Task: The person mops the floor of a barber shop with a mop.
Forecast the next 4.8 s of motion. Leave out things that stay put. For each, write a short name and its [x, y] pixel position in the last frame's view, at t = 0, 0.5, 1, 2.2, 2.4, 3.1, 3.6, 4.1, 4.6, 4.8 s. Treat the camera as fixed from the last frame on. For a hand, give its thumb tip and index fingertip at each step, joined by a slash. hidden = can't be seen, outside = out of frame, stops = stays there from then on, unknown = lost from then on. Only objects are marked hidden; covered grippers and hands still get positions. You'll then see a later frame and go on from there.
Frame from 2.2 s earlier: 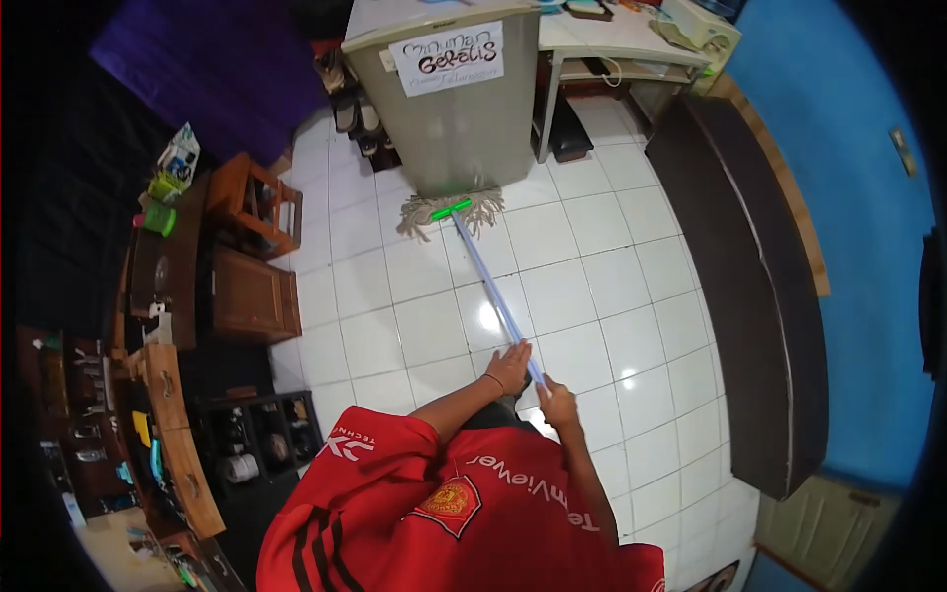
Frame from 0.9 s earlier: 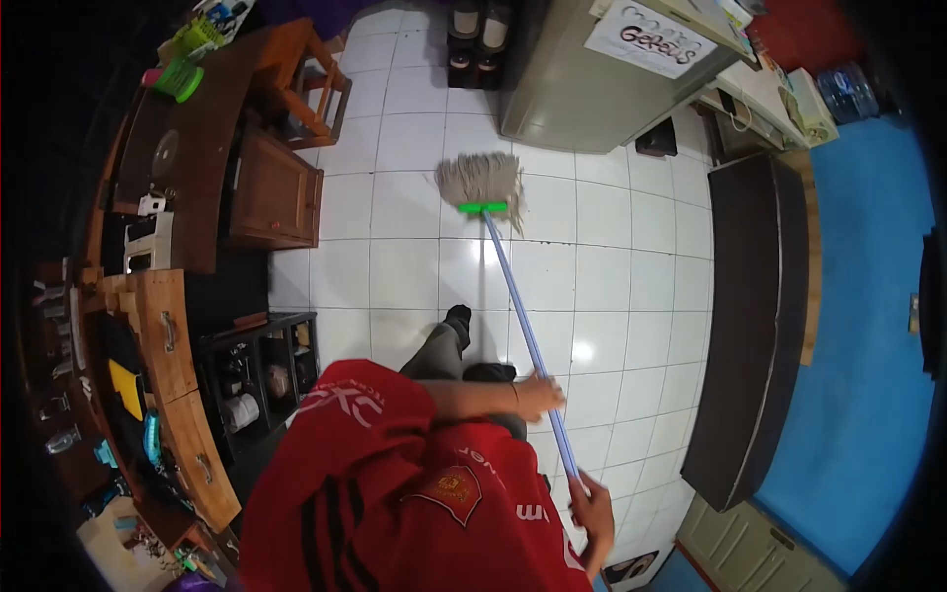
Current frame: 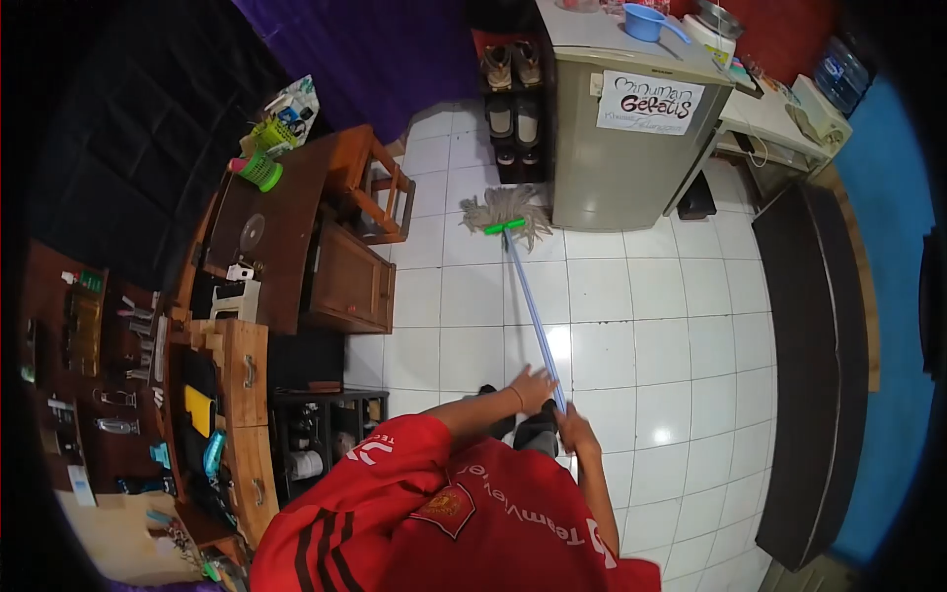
string mop with blue handle and green clamp: [531, 303] [474, 253] [427, 214] [408, 324] [401, 288] [467, 371] [560, 373] [596, 364] [653, 348] [676, 369]

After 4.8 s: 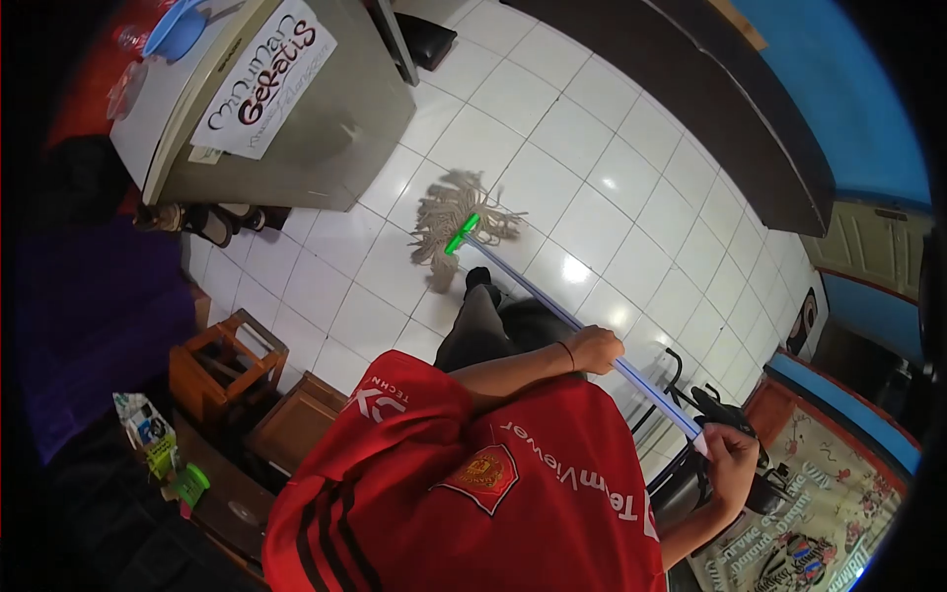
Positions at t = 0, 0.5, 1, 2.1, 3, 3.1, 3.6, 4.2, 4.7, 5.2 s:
string mop with blue handle and green clamp: [565, 317] [516, 224] [655, 212] [631, 25] outside outside [680, 22] outside outside [541, 54]
left hand: [602, 362]/[604, 357] [534, 257]/[533, 252] [666, 258]/[668, 254] [651, 63]/[649, 65] [662, 33]/[656, 30] [639, 26]/[632, 21] [719, 58]/[720, 61] outside outside/[581, 8] [632, 103]/[637, 112]
right hand: [711, 429]/[708, 427] [649, 307]/[645, 304] [775, 300]/[769, 301] [754, 56]/[754, 67] [748, 28]/[741, 33] [726, 20]/[719, 23] [800, 50]/[800, 60] outside outside outside

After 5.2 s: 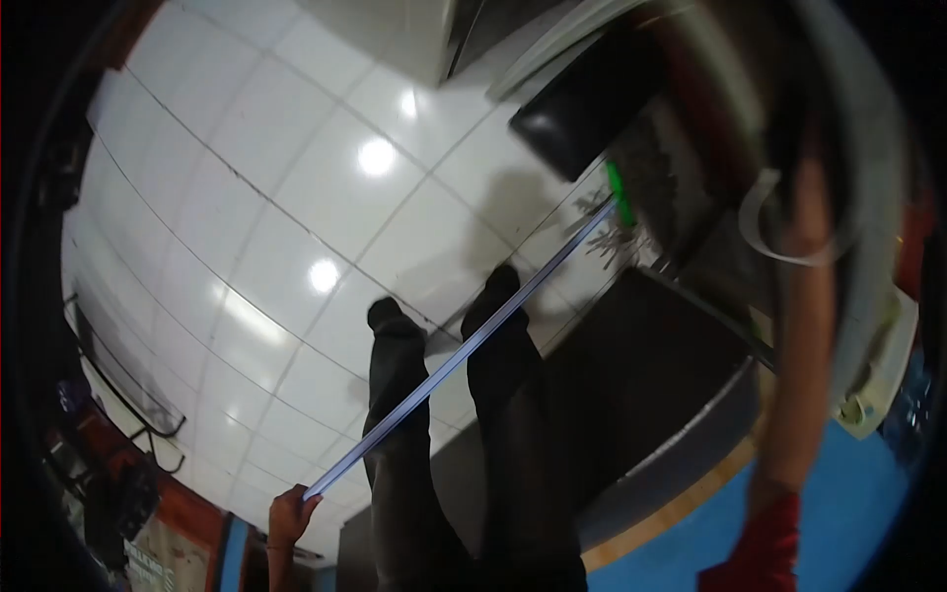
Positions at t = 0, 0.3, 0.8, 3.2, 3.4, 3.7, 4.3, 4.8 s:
string mop with blue handle and green clamp: [476, 340] [503, 317] [539, 296] [577, 412] [629, 473] [590, 475] [577, 565] [612, 524]
left hand: [320, 500]/[308, 501] [353, 442]/[343, 433] [381, 418]/[370, 410] [368, 590]/[364, 583] [501, 562]/[486, 562] [473, 518]/[460, 512] [448, 583]/[445, 569] [252, 522]/[251, 509]
right hand: [781, 163]/[786, 152] [732, 175]/[757, 114] [823, 230]/[833, 192] [676, 415]/[664, 408] [514, 590]/[502, 555] outside/[461, 585] outside [505, 583]/[522, 570]

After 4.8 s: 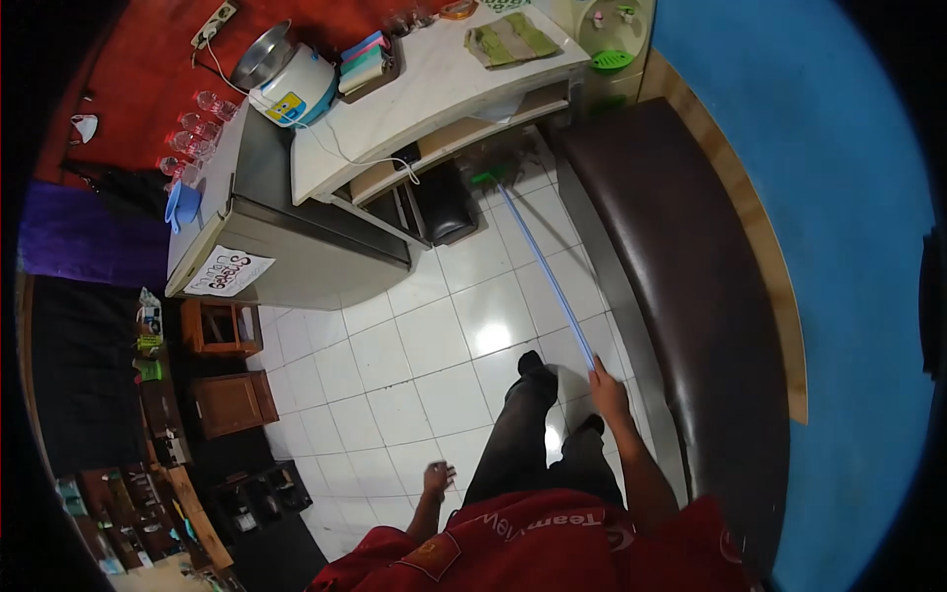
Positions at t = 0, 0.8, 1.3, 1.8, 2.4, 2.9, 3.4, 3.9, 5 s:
string mop with blue handle and green clamp: [546, 269] [568, 316] [572, 337] [536, 286] [482, 214] [489, 270] [476, 255] [476, 233] [596, 355]
small black padded footstool: [445, 203] [445, 203] [446, 202] [450, 243] [458, 318] [439, 317] [450, 323] [462, 306] [463, 248]
left hand: [442, 461]/[445, 461] [435, 272]/[431, 275] [434, 207]/[444, 214] unknown
right hand: [590, 373]/[596, 356] [593, 379]/[595, 375] [585, 398]/[583, 399] unknown

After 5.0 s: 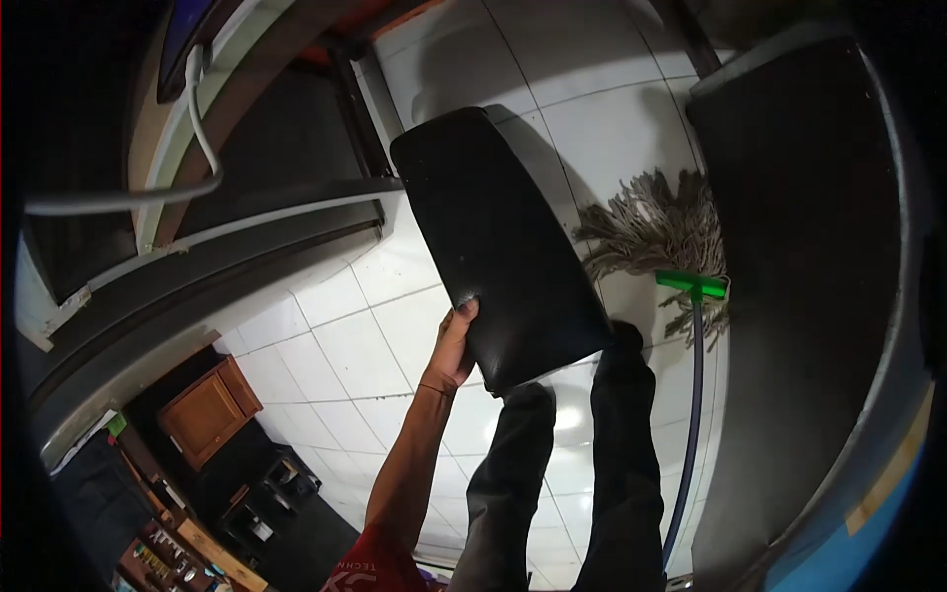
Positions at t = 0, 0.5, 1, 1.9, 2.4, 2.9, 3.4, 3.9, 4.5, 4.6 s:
string mop with blue handle and green clamp: [697, 407] [700, 387] [702, 368] [689, 296] [660, 388] [759, 325] [700, 542] [710, 538] [719, 587] outside
small black padded footstool: [500, 249] [481, 217] [464, 190] [425, 124] [418, 135] stops

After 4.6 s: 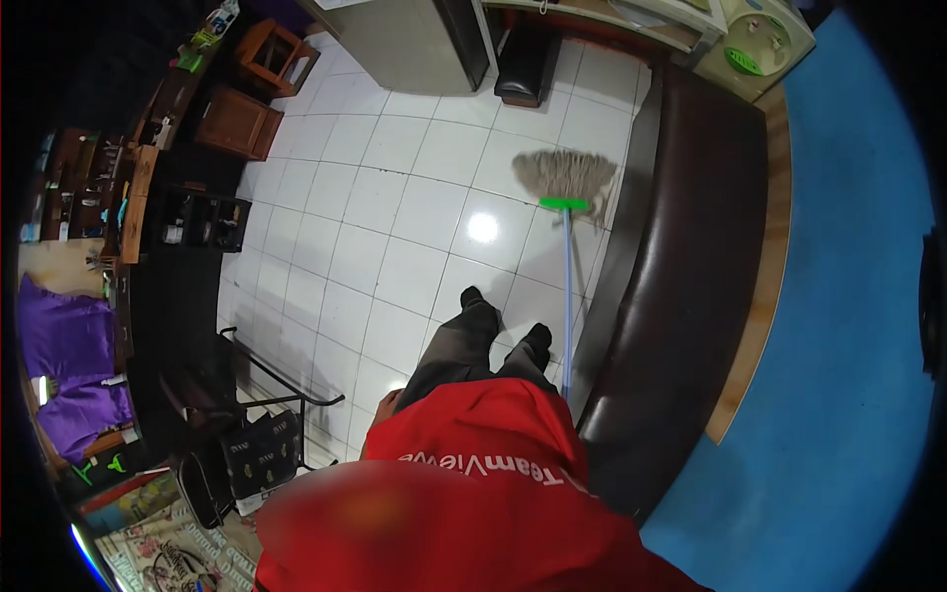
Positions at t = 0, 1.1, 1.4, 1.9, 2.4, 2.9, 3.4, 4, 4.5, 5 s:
string mop with blue handle and green clamp: [568, 303] [573, 319] [562, 337] [537, 255] [543, 343] [413, 194] [412, 282] [359, 167] [407, 242] [346, 158]
left hand: [401, 391]/[405, 388] [421, 372]/[420, 365] [397, 423]/[394, 420] [403, 411]/[404, 407] [401, 421]/[400, 415] [342, 379]/[347, 378] [339, 363]/[346, 363] [300, 335]/[307, 337] [299, 308]/[303, 310] [297, 305]/[302, 307]
right hand: [578, 374]/[590, 360] [582, 466]/[589, 450] [579, 482]/[582, 470] [548, 355]/[556, 342] [580, 485]/[588, 470] [441, 274]/[448, 270] [449, 387]/[465, 375] [377, 244]/[388, 235] [443, 377]/[458, 365] [366, 231]/[377, 228]

